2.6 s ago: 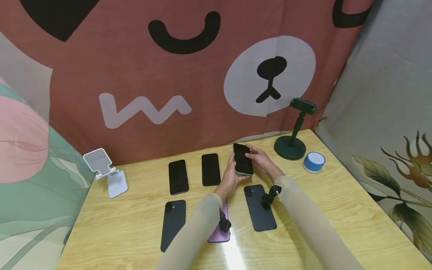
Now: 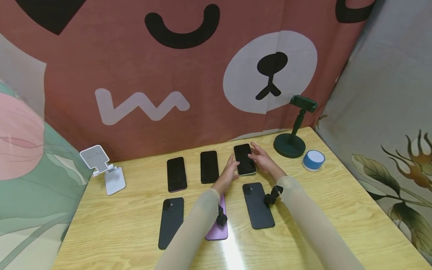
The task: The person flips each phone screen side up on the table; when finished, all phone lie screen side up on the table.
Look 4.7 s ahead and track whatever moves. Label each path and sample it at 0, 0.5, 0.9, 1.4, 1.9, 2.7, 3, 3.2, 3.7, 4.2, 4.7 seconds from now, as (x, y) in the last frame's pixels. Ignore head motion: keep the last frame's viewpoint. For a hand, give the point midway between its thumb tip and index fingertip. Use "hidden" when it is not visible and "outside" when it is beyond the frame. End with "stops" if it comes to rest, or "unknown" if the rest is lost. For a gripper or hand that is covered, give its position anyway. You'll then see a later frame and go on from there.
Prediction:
left hand: (238, 158) (238, 159) (238, 159) (239, 161) (240, 163) (198, 182) (177, 197) (167, 203) (169, 226) (170, 231) (171, 231)
right hand: (252, 149) (250, 150) (249, 150) (252, 150) (254, 151) (242, 157) (227, 167) (217, 175) (193, 193) (182, 199) (181, 202)

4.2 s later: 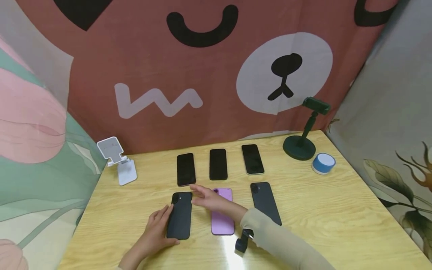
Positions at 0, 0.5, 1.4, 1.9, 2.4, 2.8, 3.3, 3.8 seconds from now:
black phone: (180, 216) (180, 216) (181, 216) (182, 218) (184, 213) (186, 212) (187, 208) (186, 209)
left hand: (178, 224) (179, 224) (180, 225) (179, 226) (179, 221) (182, 220) (183, 219) (188, 220)
right hand: (192, 193) (190, 196) (192, 198) (193, 199) (195, 194) (198, 192) stops

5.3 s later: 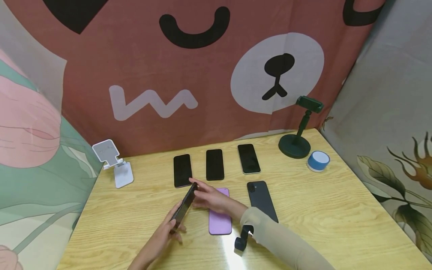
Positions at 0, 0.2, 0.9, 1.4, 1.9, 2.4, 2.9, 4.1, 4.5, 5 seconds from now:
left hand: (180, 210) (174, 207) (176, 208) (177, 210) (179, 214) (178, 217) stops

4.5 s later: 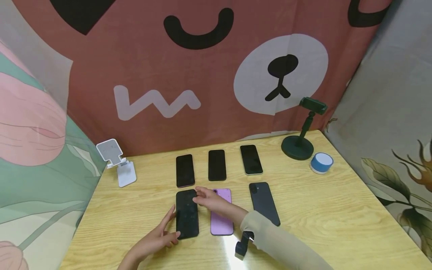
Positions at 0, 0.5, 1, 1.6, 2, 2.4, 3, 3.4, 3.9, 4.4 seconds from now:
left hand: (179, 218) (178, 218) (178, 215) (187, 209) (205, 210) (217, 213) (221, 220) stops
right hand: (196, 194) (198, 194) (201, 193) (215, 184) (226, 184) (230, 186) (229, 190) stops

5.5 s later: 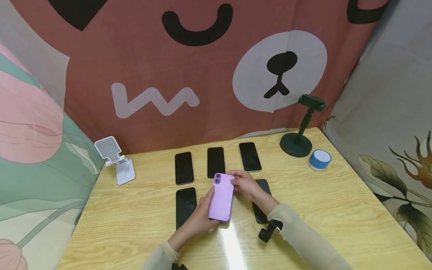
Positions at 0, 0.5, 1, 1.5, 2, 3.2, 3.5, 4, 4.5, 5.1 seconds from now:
purple phone: (221, 197) (221, 196) (220, 196) (219, 196) (217, 189) (215, 194) (216, 194) (219, 197) (219, 198) (221, 200)
left hand: (218, 205) (221, 203) (221, 201) (217, 201) (216, 195) (209, 195) (212, 199) (214, 206) (215, 205) (218, 204)

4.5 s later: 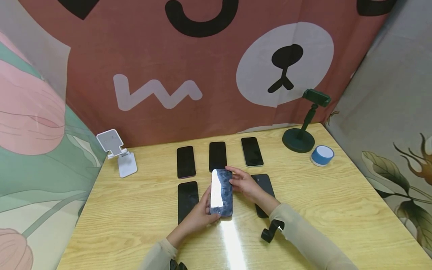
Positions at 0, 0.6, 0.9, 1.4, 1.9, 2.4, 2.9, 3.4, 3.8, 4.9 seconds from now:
left hand: (217, 199) (220, 199) (220, 199) (217, 202) (218, 204) (219, 201) (233, 193) (259, 196) (265, 200) (267, 203)
right hand: (230, 174) (231, 176) (231, 176) (230, 177) (231, 178) (236, 174) (245, 168) (261, 167) (269, 169) (269, 173)

